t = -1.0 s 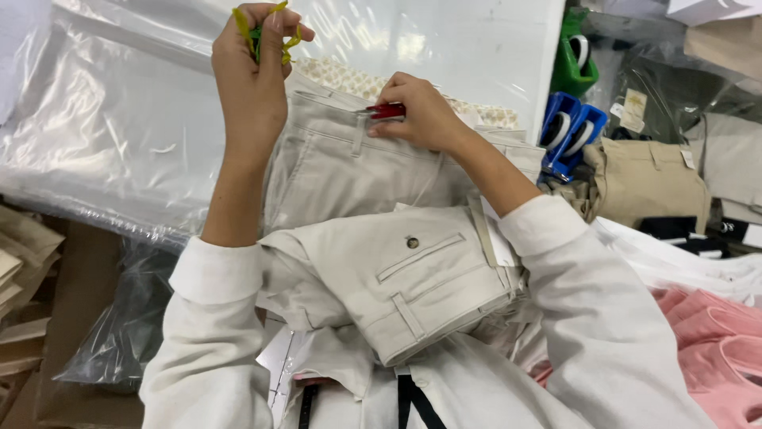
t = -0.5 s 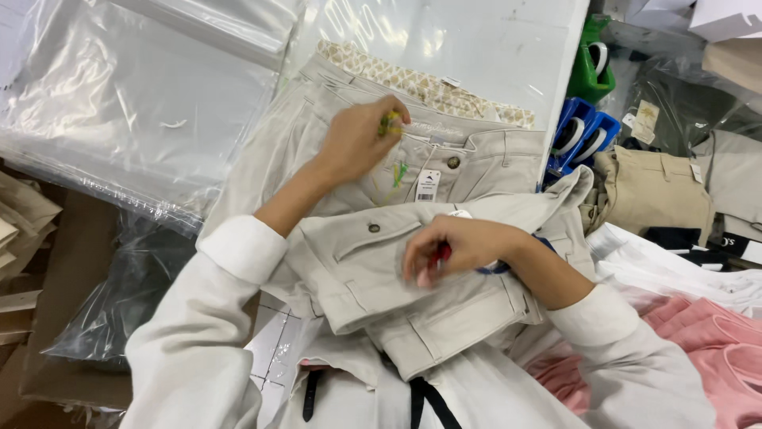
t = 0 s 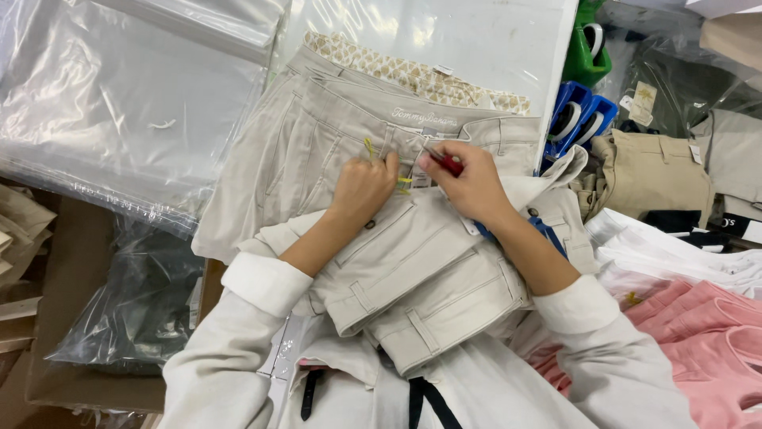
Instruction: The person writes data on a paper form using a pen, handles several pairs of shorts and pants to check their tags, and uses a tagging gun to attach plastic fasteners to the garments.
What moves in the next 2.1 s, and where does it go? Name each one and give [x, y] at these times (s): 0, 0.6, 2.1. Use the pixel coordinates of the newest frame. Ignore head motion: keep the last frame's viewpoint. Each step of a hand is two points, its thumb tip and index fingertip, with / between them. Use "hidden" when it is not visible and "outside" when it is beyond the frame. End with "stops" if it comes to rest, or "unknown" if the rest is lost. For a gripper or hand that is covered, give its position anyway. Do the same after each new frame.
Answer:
red thread snips: [444, 161] [406, 136] [406, 154]
bunch of yellow and green ribbons: [371, 150] [379, 183] [308, 165]
yellow-green ribbon tie: [404, 182] [385, 158] [354, 156]
left hand: [387, 177]/[389, 176] [410, 202]/[406, 210] [327, 149]/[340, 160]
right hand: [423, 162]/[429, 166] [403, 143]/[403, 137] [400, 169]/[410, 150]

